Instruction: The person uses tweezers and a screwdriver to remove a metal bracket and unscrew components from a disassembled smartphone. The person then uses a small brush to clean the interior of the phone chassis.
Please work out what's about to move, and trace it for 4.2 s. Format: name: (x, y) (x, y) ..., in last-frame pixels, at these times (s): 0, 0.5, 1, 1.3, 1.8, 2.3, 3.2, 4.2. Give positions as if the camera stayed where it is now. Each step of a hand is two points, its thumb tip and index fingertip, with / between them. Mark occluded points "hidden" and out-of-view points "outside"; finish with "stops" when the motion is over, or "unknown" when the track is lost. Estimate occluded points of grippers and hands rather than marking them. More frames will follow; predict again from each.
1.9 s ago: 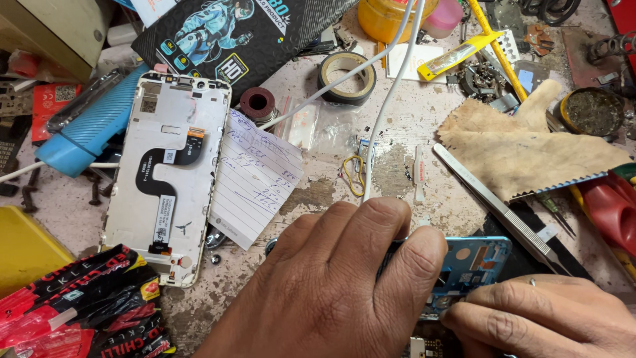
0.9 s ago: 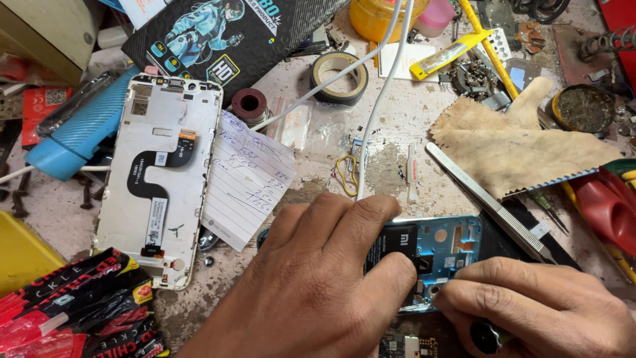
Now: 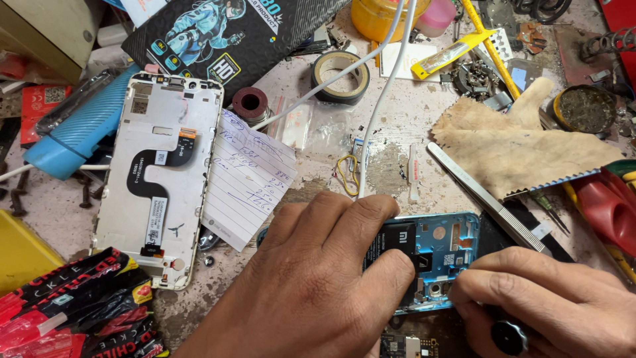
blue smartphone chassis: (415, 254) (416, 255) (416, 256) (414, 254) (411, 251) (401, 263) stops
green screwdriver with black cap: (508, 336) (497, 349) (493, 335) (489, 344) (478, 346) (480, 343) (486, 346) (515, 350)
left hand: (390, 294)/(380, 269) (389, 294)/(377, 272) (383, 295)/(373, 270) (382, 286)/(371, 268) (381, 291)/(372, 273) (387, 330)/(367, 324) (387, 330)/(357, 323) (384, 327)/(360, 318)
right hand: (469, 295)/(459, 279) (462, 309)/(456, 278) (459, 313)/(454, 277) (472, 333)/(455, 292) (460, 326)/(443, 291) (476, 337)/(445, 292) (484, 336)/(445, 292) (463, 340)/(434, 302)

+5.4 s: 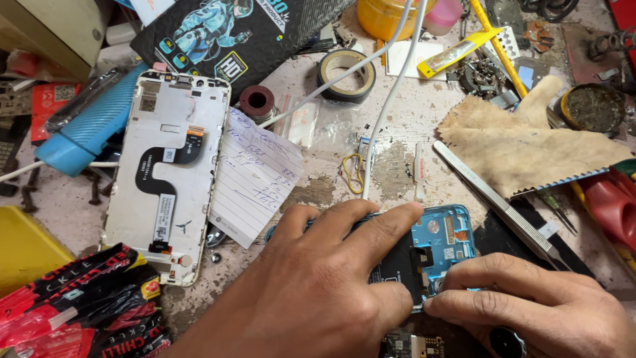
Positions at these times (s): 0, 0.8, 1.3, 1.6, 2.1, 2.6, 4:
blue smartphone chassis: (403, 261) (405, 261) (408, 265) (406, 265) (406, 266) (407, 264) (435, 266)
green screwdriver with black cap: (506, 341) (518, 322) (505, 328) (502, 332) (510, 346) (509, 336) hidden
left hand: (385, 313)/(370, 297) (384, 317)/(360, 309) (392, 328)/(370, 322) (392, 323)/(368, 317) (393, 319)/(369, 313) (397, 318)/(370, 315) (404, 298)/(422, 238)
right hand: (476, 346)/(440, 302) (467, 311)/(456, 289) (477, 309)/(459, 284) (482, 329)/(456, 284) (476, 333)/(452, 291) (475, 332)/(453, 294) (483, 336)/(457, 300)

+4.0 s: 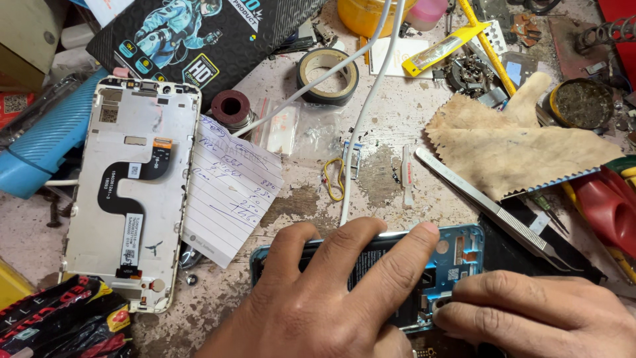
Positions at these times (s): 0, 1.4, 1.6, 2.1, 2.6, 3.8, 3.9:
blue smartphone chassis: (427, 283) (412, 288) (408, 288) (406, 287) (432, 282) (435, 295) (431, 301)
left hand: (396, 319)/(413, 253) outside/(363, 347) (389, 350)/(353, 342) (385, 347)/(351, 340) (388, 326)/(409, 259) outside/(378, 281) outside/(374, 289)
right hand: (479, 349)/(451, 312) (464, 336)/(466, 310) (455, 341)/(445, 302) outside/(445, 323) outside/(445, 322) outside/(456, 335) outside/(469, 328)

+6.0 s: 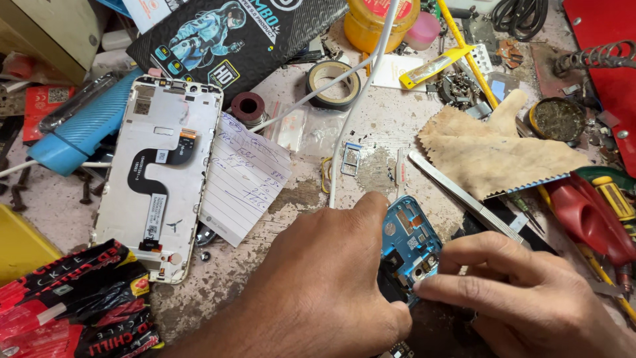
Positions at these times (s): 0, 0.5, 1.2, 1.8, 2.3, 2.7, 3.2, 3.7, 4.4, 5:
green screwdriver with black cap: hidden hidden (465, 312) (460, 319) (463, 330) (471, 307) (462, 329) (473, 310) (483, 302) (477, 306)
left hand: (385, 308)/(364, 242) (381, 303)/(363, 246) (381, 308)/(363, 250) (381, 306)/(363, 250) (382, 306)/(365, 247) (380, 307)/(365, 246) (381, 307)/(366, 253) (384, 310)/(366, 251) (398, 308)/(358, 248) (381, 305)/(359, 247)
right hand: (468, 304)/(426, 285) (464, 308)/(420, 282) (469, 311)/(425, 283) (476, 318)/(415, 285) (466, 323)/(420, 292) (483, 318)/(422, 282) (467, 327)/(419, 295) (490, 319)/(424, 279) (449, 304)/(438, 278) (474, 312)/(437, 281)

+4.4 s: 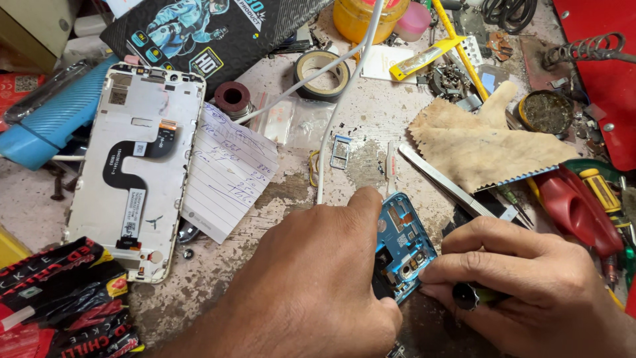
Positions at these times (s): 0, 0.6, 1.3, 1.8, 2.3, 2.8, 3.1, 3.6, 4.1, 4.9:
green screwdriver with black cap: (473, 295) (467, 299) (470, 293) (456, 335) (465, 321) (456, 328) (455, 327) (453, 319) (455, 311) (450, 323)
left hand: (388, 303)/(348, 242) (371, 300)/(348, 241) (373, 303)/(351, 239) (376, 303)/(351, 239) (373, 301)/(352, 238) (379, 308)/(351, 236) (375, 309)/(349, 236) (354, 310)/(352, 239) (353, 312)/(355, 247) (358, 310)/(356, 246)
right hand: (439, 298)/(428, 272) (464, 306)/(427, 275) (447, 299)/(432, 276) (462, 321)/(433, 281) (458, 307)/(428, 272) (464, 320)/(412, 287) (466, 320)/(411, 287) (467, 310)/(411, 281) (464, 320)/(414, 285) (451, 308)/(419, 288)

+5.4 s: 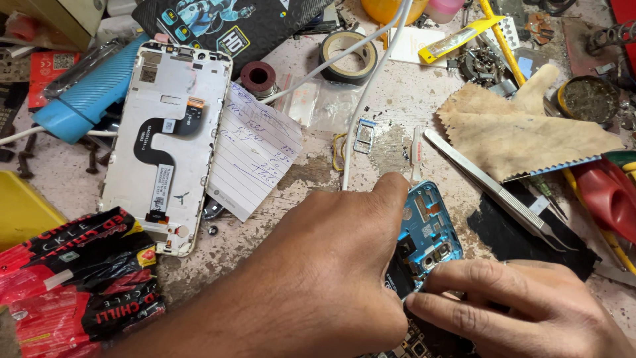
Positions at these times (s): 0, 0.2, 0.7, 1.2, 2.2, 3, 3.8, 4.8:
green screwdriver with black cap: hidden hidden hidden hidden (479, 324) (479, 329) (484, 318) (565, 294)
left hand: (378, 291)/(377, 228) (380, 299)/(376, 229) (384, 301)/(373, 233) (390, 308)/(378, 226) (384, 303)/(379, 227) (386, 297)/(382, 224) (373, 301)/(383, 224) (384, 300)/(381, 235)
right hand: (470, 334)/(426, 293) (456, 336)/(416, 293) (452, 341)/(425, 299) (467, 333)/(421, 293) (496, 308)/(444, 283) (480, 318)/(436, 283) (490, 320)/(439, 287) (531, 292)/(520, 256)

